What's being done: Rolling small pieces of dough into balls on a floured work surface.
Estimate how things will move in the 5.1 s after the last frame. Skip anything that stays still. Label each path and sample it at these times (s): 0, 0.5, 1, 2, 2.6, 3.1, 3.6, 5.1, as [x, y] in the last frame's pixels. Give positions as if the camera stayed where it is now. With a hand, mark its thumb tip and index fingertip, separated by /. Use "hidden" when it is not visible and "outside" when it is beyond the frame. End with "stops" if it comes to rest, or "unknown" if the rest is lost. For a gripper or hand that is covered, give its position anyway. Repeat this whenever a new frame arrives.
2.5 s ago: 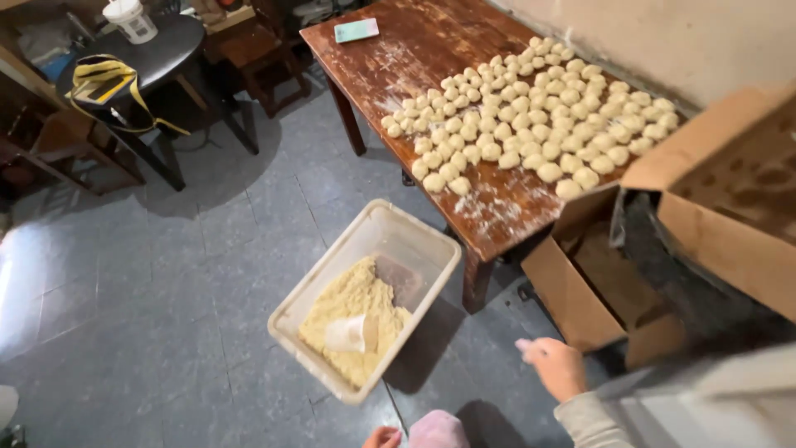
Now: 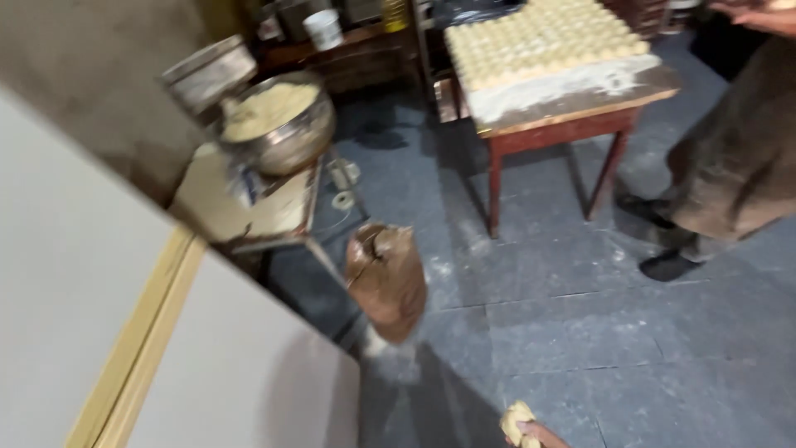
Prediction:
small dough piece: hidden hidden [468, 220] [470, 126] [434, 73] [433, 77] [447, 73] hidden
small dough piece: [512, 427] [514, 282] [515, 174] [509, 116] stops
small dough piece: [521, 414] [522, 283] [522, 183] [529, 100] stops

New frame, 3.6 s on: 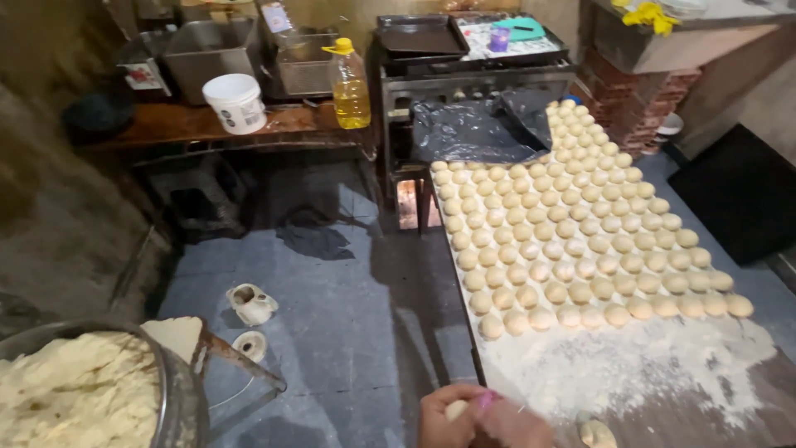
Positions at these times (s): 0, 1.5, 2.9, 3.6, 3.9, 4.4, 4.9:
small dough piece: [456, 409] hidden hidden hidden hidden [495, 357] [493, 353]
left hand: [478, 401]/[483, 396] [475, 404]/[509, 396] [502, 388]/[595, 394] [478, 376]/[560, 379] [461, 381]/[484, 352] [402, 433]/[405, 433] [399, 446]/[403, 447]

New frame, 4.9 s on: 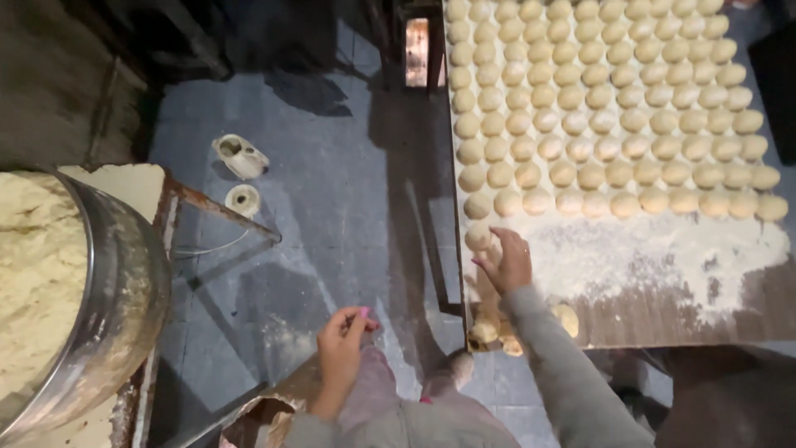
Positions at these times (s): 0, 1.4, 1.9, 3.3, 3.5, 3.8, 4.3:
small dough piece: [485, 330] [429, 298] [439, 308] hidden hidden hidden hidden
left hand: [362, 313]/[367, 314] [443, 312]/[444, 266] [456, 299]/[469, 254] [416, 269]/[531, 243] [420, 264]/[547, 273] [415, 262]/[531, 286] [424, 302]/[522, 314]
right hand: [472, 264]/[489, 236] [510, 254]/[503, 216] [441, 315]/[463, 308] [422, 256]/[518, 263] [397, 355]/[391, 352] [414, 256]/[528, 281] [418, 363]/[407, 338]

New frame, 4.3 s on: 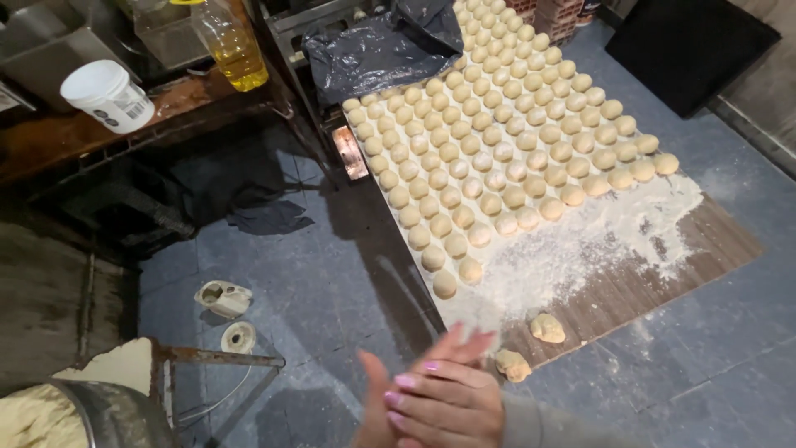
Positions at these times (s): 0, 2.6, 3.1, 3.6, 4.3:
left hand: [380, 362]/[468, 337] [440, 305]/[493, 322] [472, 306]/[561, 313] [453, 284]/[517, 260] [365, 408]/[352, 405]

